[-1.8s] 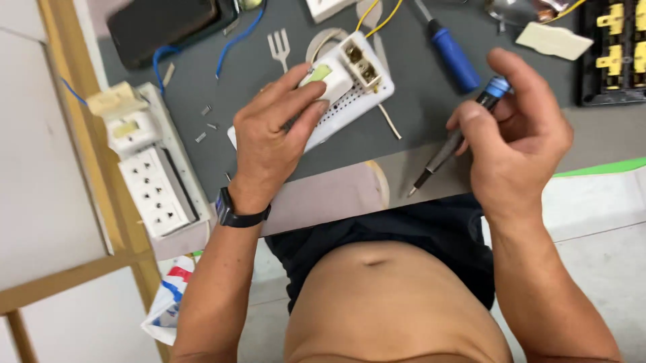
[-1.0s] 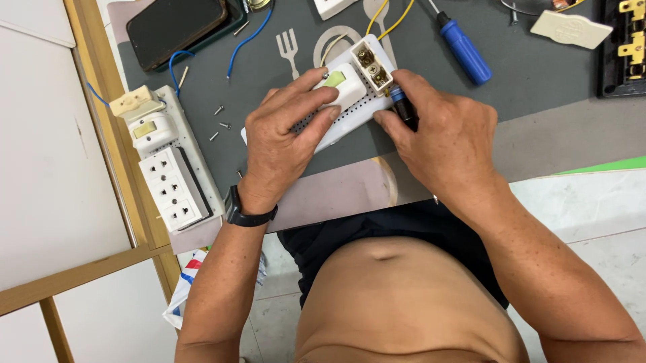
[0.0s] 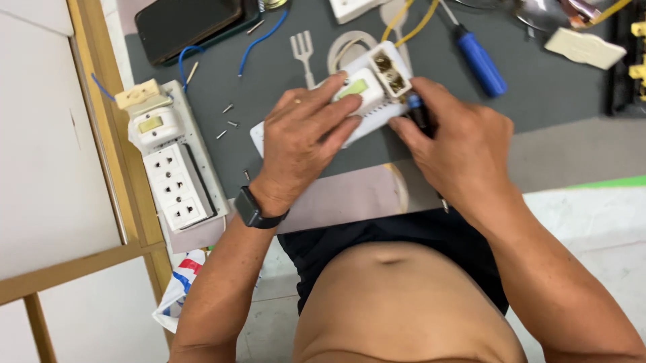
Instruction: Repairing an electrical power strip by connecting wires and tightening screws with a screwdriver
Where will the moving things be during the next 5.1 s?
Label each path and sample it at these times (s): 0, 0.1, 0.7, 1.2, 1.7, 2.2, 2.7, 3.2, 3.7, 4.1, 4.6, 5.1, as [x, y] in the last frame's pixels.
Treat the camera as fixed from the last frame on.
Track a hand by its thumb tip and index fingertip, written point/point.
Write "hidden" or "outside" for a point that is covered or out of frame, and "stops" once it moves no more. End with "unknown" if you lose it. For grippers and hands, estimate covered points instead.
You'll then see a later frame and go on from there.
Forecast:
white perforated board with switch and fuse holder: [338, 109] [334, 109] [331, 105] [318, 91] [314, 98] [311, 99] [322, 100] [349, 104] [349, 104] [350, 104] [351, 103] [331, 106]
black precision screwdriver with blue cap: [426, 129] [425, 128] [431, 139] [485, 70] [401, 62] [390, 62] [436, 70] [451, 132] [451, 135] [451, 136] [451, 134] [505, 48]
left hand: [357, 113]/[356, 100] [357, 111]/[356, 101] [344, 97]/[349, 92] [347, 92]/[347, 89] [344, 95]/[338, 73] [342, 94]/[339, 80] [348, 95]/[348, 86] [356, 101]/[357, 83] [355, 102]/[351, 74] [356, 103]/[350, 74] [358, 107]/[358, 83] [357, 109]/[347, 77]
right hand: [398, 114]/[413, 82] [400, 113]/[413, 82] [407, 122]/[420, 86] [509, 131]/[506, 103] [420, 49]/outside [401, 53]/outside [447, 46]/outside [450, 86]/[454, 59] [449, 90]/[455, 62] [448, 91]/[454, 63] [447, 91]/[453, 63] [530, 30]/outside

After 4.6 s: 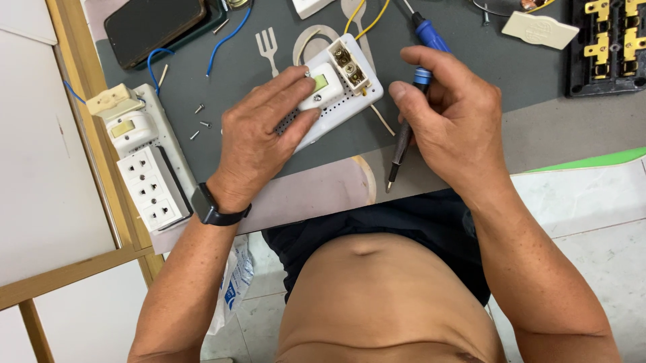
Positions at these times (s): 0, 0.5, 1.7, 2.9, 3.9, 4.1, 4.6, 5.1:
white perforated board with switch and fuse holder: [307, 104] [288, 107] [271, 117] [281, 121] [288, 115] [290, 110] [340, 146] [309, 112]
black precision screwdriver with blue cap: [406, 130] [446, 42] [276, 79] [276, 88] [507, 26] [563, 117] [400, 209] [421, 162]
left hand: [315, 107]/[311, 83] [316, 109]/[300, 78] [305, 109]/[286, 79] [313, 117]/[287, 75] [299, 159]/[272, 78] [292, 158]/[274, 78] [280, 135]/[279, 73] [268, 140]/[256, 112]
right hand: [398, 87]/[402, 59] [465, 23]/outside [260, 69]/[294, 44] [275, 89]/[287, 52] [590, 37]/[567, 69] [581, 111]/[578, 101] [351, 230]/[395, 153] [365, 177]/[349, 121]

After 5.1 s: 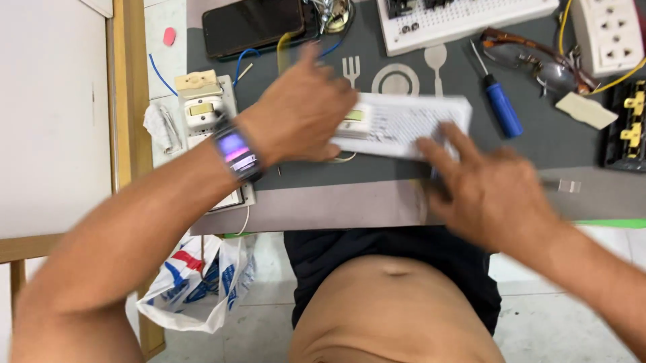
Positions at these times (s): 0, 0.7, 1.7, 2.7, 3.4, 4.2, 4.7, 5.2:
white perforated board with switch and fuse holder: [389, 125] [373, 107] [374, 111] stops
black precision screwdriver with blue cap: [485, 187] [461, 136] hidden [399, 131] [490, 133] [416, 184] stops
blue-handled screwdriver: [497, 95] [497, 95] [497, 95] [497, 95] hidden hidden [408, 147] [424, 138]
left hand: [342, 142]/[339, 115] [333, 136]/[334, 88] [332, 129]/[332, 105] [336, 138]/[336, 117] [338, 136]/[340, 126] [338, 131]/[336, 115] [332, 123]/[333, 109] [340, 136]/[338, 121]
right hand: [426, 192]/[423, 140] [428, 140]/[402, 107] unknown

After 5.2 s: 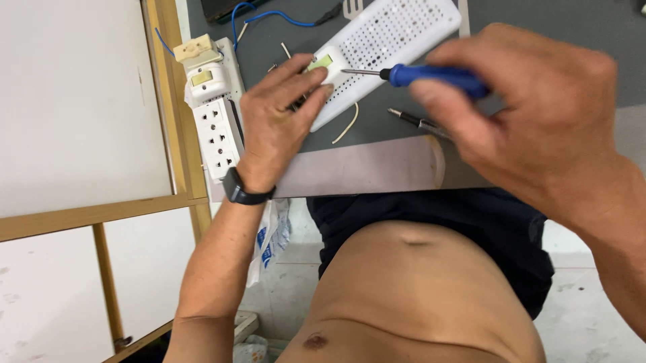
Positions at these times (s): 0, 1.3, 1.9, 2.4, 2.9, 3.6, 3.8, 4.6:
white perforated board with switch and fuse holder: [368, 52] [333, 75] [327, 75] [326, 75] [327, 62] [363, 59] [377, 101] [378, 95]
black precision screwdriver with blue cap: [434, 128] [434, 128] [434, 128] [434, 128] [434, 128] [532, 134] outside [458, 65]
blue-handled screwdriver: [419, 78] [288, 46] [296, 47] [309, 40] [355, 12] [517, 53] stops
left hand: [330, 88]/[324, 71] [318, 94]/[302, 69] [318, 95]/[293, 58] [318, 95]/[291, 58] [322, 98]/[287, 50] [296, 87]/outside [342, 71]/[401, 29] [369, 89]/[350, 74]
right hand: [413, 77]/[426, 61] [267, 52]/[256, 24] [281, 46]/[296, 10] [293, 38]/outside [346, 16]/[350, 2] [559, 149]/[581, 131] outside [521, 28]/[515, 55]

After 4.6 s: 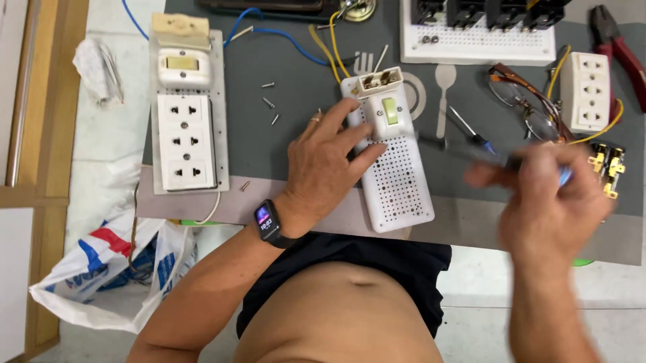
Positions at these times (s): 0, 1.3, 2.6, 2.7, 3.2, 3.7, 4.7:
black precision screwdriver with blue cap: [495, 161] [407, 76] [398, 82] [397, 84] [403, 82] [403, 83] [387, 95]
left hand: [381, 146]/[369, 128] [390, 142]/[376, 98] [391, 147]/[368, 76] [392, 151]/[367, 75] [382, 140]/[376, 96] [383, 143]/[376, 98] [384, 137]/[375, 108]
right hand: [529, 150]/[515, 164] [375, 80]/[412, 67] [435, 75]/[411, 72] [421, 72]/[439, 63] [405, 79]/[440, 61] [410, 76]/[411, 69] [399, 76]/[405, 88]

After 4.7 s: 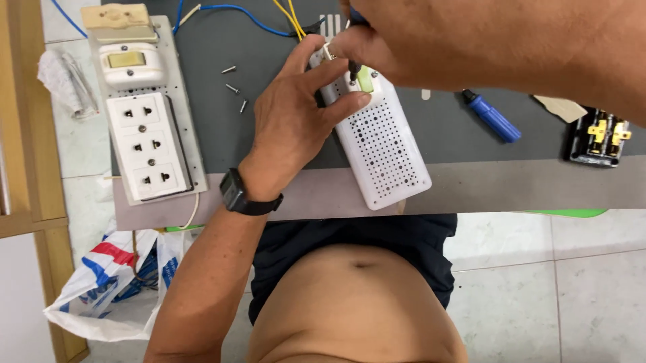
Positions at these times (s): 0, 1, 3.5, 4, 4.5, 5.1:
white perforated board with switch and fuse holder: [374, 125] [376, 125] [375, 120] [372, 117] [378, 116] [366, 137]
black precision screwdriver with blue cap: [355, 45] [367, 40] hidden hidden outside [483, 110]
left hand: [361, 97]/[348, 65] [366, 95]/[354, 66] [364, 92]/[354, 57] [364, 92]/[353, 55] [367, 115]/[333, 25] [352, 136]/[361, 35]
right hand: [366, 19]/[375, 33] [403, 14]/[416, 36] unknown

